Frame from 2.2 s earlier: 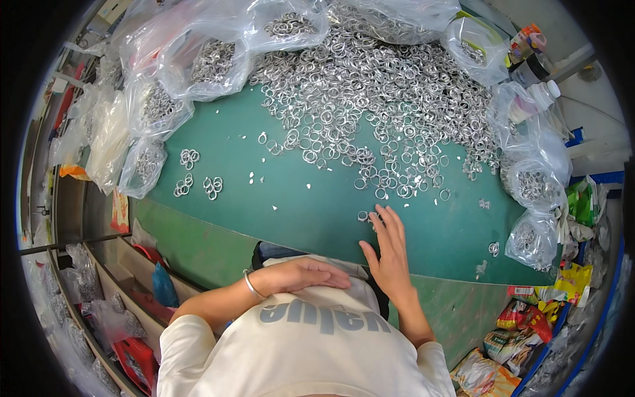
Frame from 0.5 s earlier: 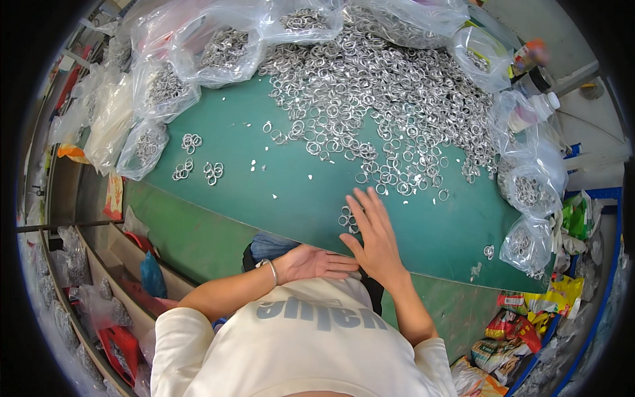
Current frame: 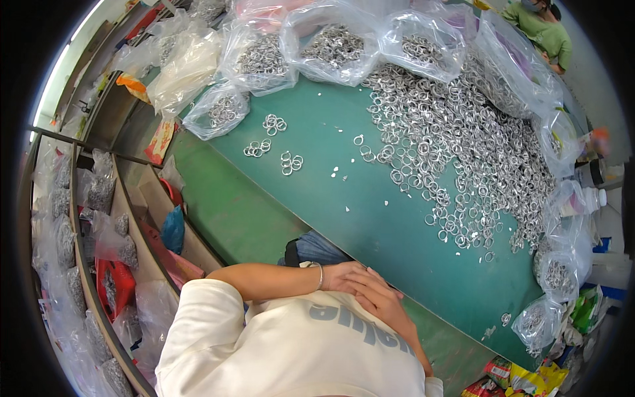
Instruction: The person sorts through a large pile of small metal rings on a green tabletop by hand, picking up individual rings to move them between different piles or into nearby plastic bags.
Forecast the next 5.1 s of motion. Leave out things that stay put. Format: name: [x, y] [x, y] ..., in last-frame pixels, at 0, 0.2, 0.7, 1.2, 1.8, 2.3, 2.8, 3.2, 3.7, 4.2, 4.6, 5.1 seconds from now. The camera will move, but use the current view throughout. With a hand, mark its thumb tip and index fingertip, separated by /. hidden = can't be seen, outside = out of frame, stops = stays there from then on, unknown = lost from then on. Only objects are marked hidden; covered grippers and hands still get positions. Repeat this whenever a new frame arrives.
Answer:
handful of metal rings: [367, 272] [354, 278] [376, 240] [540, 140] hidden hidden hidden hidden hidden hidden hidden hidden
left hand: [375, 272]/[387, 286] [372, 267]/[375, 280] [389, 214]/[401, 231] [546, 112]/[547, 128] [539, 144]/[544, 140] [527, 153]/[539, 151] [529, 156]/[540, 152] [529, 158]/[540, 154] [528, 157]/[540, 152] [534, 161]/[550, 154] [534, 163]/[548, 161] [533, 157]/[546, 155]
right hand: [355, 298]/[350, 283] [384, 286]/[377, 277] [433, 250]/[427, 244] [458, 250]/[454, 242] [478, 243]/[474, 236] [550, 153]/[551, 154] [546, 159]/[548, 155] [550, 159]/[549, 151] [559, 159]/[556, 151] [562, 151]/[557, 147] [550, 151]/[549, 154] [554, 141]/[553, 145]

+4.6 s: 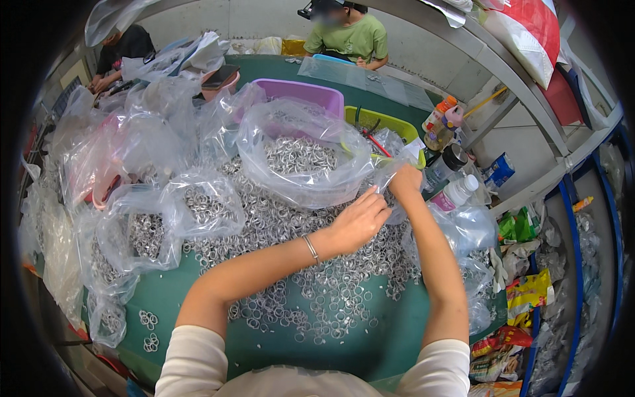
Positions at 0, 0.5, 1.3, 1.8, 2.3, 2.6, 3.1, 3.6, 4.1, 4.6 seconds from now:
small bunch of silver rings: hidden hidden hidden hidden hidden hidden [391, 181] [393, 188] [394, 191] [396, 193]
left hand: [374, 222]/[388, 210] [370, 217]/[383, 206] [361, 220]/[376, 209] [361, 219]/[375, 208] [358, 219]/[373, 209] [358, 220]/[372, 210] [357, 219]/[369, 208] [361, 186]/[360, 183] [356, 183]/[356, 181] [366, 176]/[367, 173]
right hand: [393, 175]/[395, 176] [392, 168]/[393, 171] [377, 182]/[377, 181] [386, 165]/[384, 172] [380, 173]/[381, 174] [377, 177]/[379, 177] [391, 169]/[385, 172] [388, 174]/[391, 186] [380, 190]/[384, 184] [397, 183]/[391, 180]

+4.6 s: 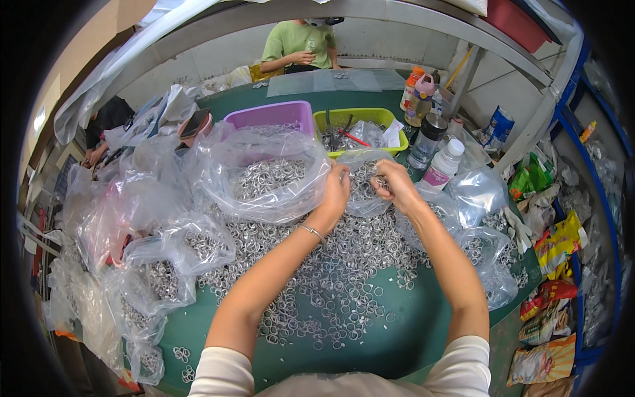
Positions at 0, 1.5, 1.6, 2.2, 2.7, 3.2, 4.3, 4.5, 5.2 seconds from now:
small clear plastic bag of rings: [364, 182] [361, 183] [361, 183] [364, 181] [359, 184] [361, 184] [378, 178] stops
small bunch of silver rings: [380, 183] [384, 169] [385, 169] [381, 177] [378, 184] [396, 185] hidden hidden hidden
left hand: [347, 175]/[347, 171] [343, 195]/[343, 176] [342, 193]/[342, 175] [339, 189]/[337, 158] [338, 195]/[335, 162] [339, 202]/[339, 166] [356, 197]/[357, 158] [358, 195]/[358, 155] [354, 193]/[352, 154]
right hand: [378, 172]/[372, 171] [362, 168]/[361, 170] [361, 165]/[361, 164] [354, 171]/[355, 171] [372, 172]/[368, 176] [389, 167]/[383, 169] [386, 166]/[386, 167] stops

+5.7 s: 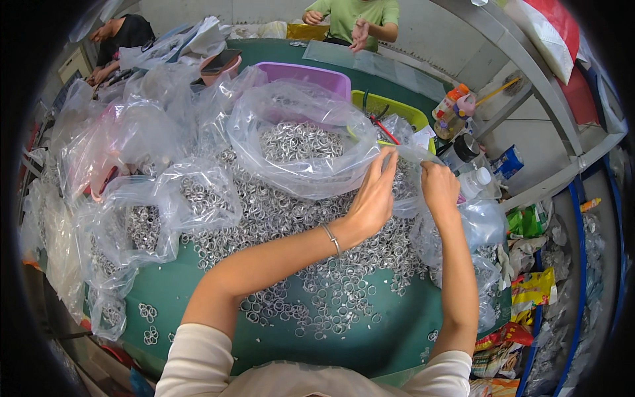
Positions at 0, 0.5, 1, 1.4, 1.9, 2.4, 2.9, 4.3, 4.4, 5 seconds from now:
small bunch of silver rings: hidden hidden hidden [394, 285] [464, 290] hidden hidden hidden hidden hidden
left hand: [381, 190]/[395, 149] [375, 199]/[389, 155] [370, 198]/[378, 155] [368, 212]/[381, 175] [320, 288]/[334, 264] [241, 340]/[234, 322] [248, 325]/[246, 306] [226, 315]/[217, 297] [227, 319]/[218, 301] [207, 334]/[193, 319]
right hand: [428, 171]/[425, 168] [410, 197]/[410, 196] [397, 219]/[398, 216] [404, 266]/[388, 267] [477, 285]/[472, 277] [349, 324]/[347, 303] [330, 303]/[330, 296] [292, 314]/[292, 310] [291, 318]/[290, 315] [231, 326]/[228, 322]

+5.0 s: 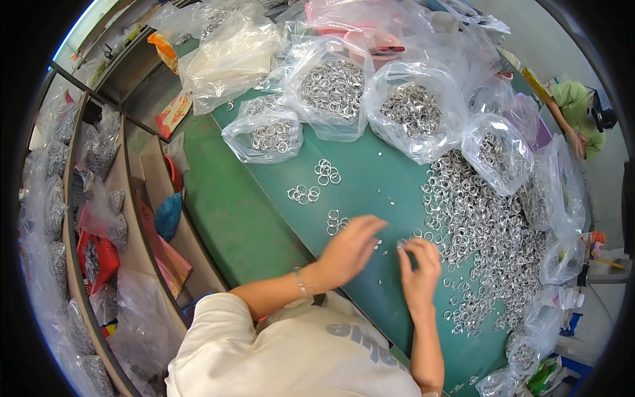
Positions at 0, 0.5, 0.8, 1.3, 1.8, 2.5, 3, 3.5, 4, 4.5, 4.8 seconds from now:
left hand: [372, 239]/[382, 218] [321, 192]/[329, 161] [334, 196]/[343, 170] [371, 202]/[382, 181] [431, 231]/[448, 218] [428, 255]/[441, 246] [421, 269]/[430, 260] [396, 287]/[407, 280] [394, 294]/[407, 288] [394, 296]/[407, 291] [394, 299]/[407, 293]
right hand: [400, 251]/[405, 247] [353, 209]/[361, 196] [419, 258]/[430, 245] [461, 273]/[470, 263] [453, 267]/[460, 261] [436, 269]/[444, 262] [425, 280]/[431, 273] [437, 262]/[442, 256] [444, 242]/[448, 237] [429, 266]/[436, 253] [413, 261]/[418, 241]

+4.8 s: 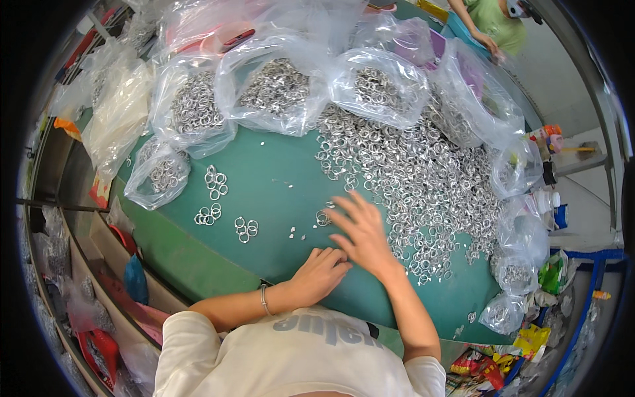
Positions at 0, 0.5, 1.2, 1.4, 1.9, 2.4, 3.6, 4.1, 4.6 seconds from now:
left hand: [341, 276]/[350, 267] [335, 273]/[345, 264] [338, 267]/[351, 257] [342, 266]/[355, 258] [353, 260]/[370, 245] [356, 267]/[366, 257] [345, 268]/[357, 260] [358, 254]/[369, 242] [373, 229]/[378, 224]
right hand: [341, 233]/[336, 213] [408, 235]/[408, 229] [432, 244]/[436, 237] [437, 239]/[449, 230] [395, 242]/[398, 236] [400, 228]/[409, 215] [387, 259]/[405, 239] [430, 245]/[437, 239] [452, 262]/[458, 257]

